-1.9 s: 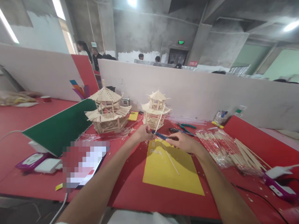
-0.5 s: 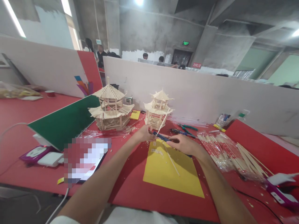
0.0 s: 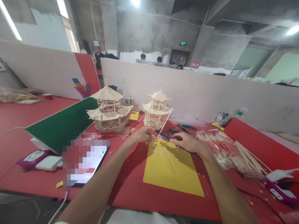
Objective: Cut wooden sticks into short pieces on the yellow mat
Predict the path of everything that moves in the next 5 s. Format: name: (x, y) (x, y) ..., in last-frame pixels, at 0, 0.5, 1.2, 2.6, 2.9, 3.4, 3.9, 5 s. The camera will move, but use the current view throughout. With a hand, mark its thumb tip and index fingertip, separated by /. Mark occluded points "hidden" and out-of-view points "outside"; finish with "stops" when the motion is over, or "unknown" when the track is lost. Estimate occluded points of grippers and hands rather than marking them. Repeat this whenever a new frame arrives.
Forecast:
blue cutting pliers: (165, 136) (164, 132) (164, 133) (160, 135) (160, 134) (169, 136) (185, 123) (186, 123)
thin wooden stick: (165, 123) (165, 117) (164, 117) (162, 117) (163, 116) (167, 124) (174, 125) (176, 127)
right hand: (170, 140)/(172, 145) (170, 138)/(168, 137) (169, 138)/(168, 138) (162, 140)/(168, 141) (162, 138)/(168, 140) (175, 143)/(175, 139) (172, 127)/(172, 128) (174, 126)/(176, 127)

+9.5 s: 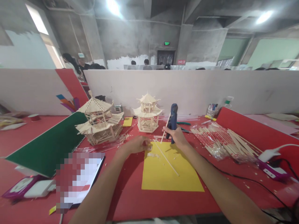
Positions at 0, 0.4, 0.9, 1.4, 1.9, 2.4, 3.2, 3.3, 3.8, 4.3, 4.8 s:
blue cutting pliers: (173, 121) (173, 121) (172, 122) (172, 122) (171, 122) (172, 122) (173, 121) (173, 121) (171, 120) (161, 134) (159, 136)
thin wooden stick: (166, 128) (166, 128) (164, 129) (164, 129) (163, 129) (164, 129) (165, 127) (165, 126) (157, 121) (151, 118) (153, 122)
left hand: (150, 149)/(150, 146) (149, 147)/(148, 146) (160, 141)/(157, 143) (160, 141)/(159, 140) (160, 143)/(159, 142) (160, 142)/(159, 144) (162, 141)/(159, 144) (162, 142)/(159, 145) (158, 137)/(157, 139) (153, 135)/(150, 136) (153, 138)/(151, 140)
right hand: (163, 127)/(166, 128) (163, 127)/(166, 128) (162, 127)/(164, 129) (161, 128)/(164, 129) (160, 129)/(164, 130) (161, 128)/(164, 130) (162, 127)/(164, 129) (162, 128)/(164, 130) (169, 122)/(165, 123) (162, 140)/(164, 139) (162, 141)/(164, 139)

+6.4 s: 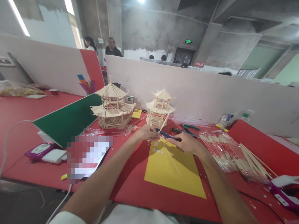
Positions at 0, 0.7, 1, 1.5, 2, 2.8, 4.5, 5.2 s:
blue cutting pliers: (167, 135) (167, 133) (170, 129) (169, 128) (169, 128) (163, 135) (182, 124) (186, 123)
thin wooden stick: (165, 121) (167, 120) (171, 114) (171, 114) (170, 114) (163, 122) (172, 126) (175, 125)
left hand: (163, 137)/(158, 137) (160, 136)/(157, 136) (152, 142)/(153, 140) (154, 146)/(155, 143) (153, 146)/(155, 144) (159, 137)/(164, 131) (161, 142)/(163, 140) (151, 141)/(154, 142)
right hand: (168, 140)/(173, 147) (170, 137)/(176, 144) (172, 133)/(175, 139) (171, 133)/(172, 136) (171, 133)/(172, 136) (167, 139)/(172, 145) (169, 128)/(171, 130) (173, 126)/(175, 128)

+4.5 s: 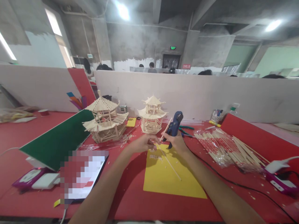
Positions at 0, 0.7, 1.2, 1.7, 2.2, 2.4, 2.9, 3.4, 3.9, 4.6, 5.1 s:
left hand: (157, 148)/(159, 146) (148, 148)/(151, 148) (149, 151)/(151, 150) (151, 152)/(152, 151) (150, 151)/(152, 150) (148, 147)/(152, 148) (147, 146)/(152, 147) (154, 151)/(154, 152) (151, 153)/(151, 151) (157, 144)/(159, 141) (162, 143)/(159, 145)

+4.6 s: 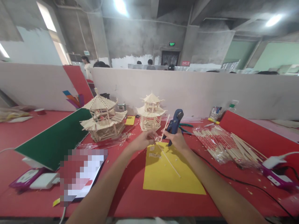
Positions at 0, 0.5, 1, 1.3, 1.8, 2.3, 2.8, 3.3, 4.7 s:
blue cutting pliers: (175, 124) (174, 125) (173, 126) (172, 125) (163, 133) (161, 137) (160, 138) stops
thin wooden stick: (165, 128) (164, 128) (163, 128) (163, 128) (152, 118) (155, 126) stops
left hand: (156, 142)/(158, 139) (161, 141)/(158, 143) (162, 141)/(159, 144) (162, 142)/(159, 144) (153, 133)/(150, 137) (155, 137)/(152, 141) (155, 141)/(151, 143) (155, 141)/(152, 143) (153, 140)/(158, 134)
right hand: (163, 130)/(166, 131) (163, 131)/(165, 131) (161, 132)/(164, 133) (161, 131)/(163, 131) (166, 137)/(167, 140) (162, 141)/(168, 146) (161, 143)/(164, 146) (161, 143)/(165, 145) (159, 141)/(164, 145)

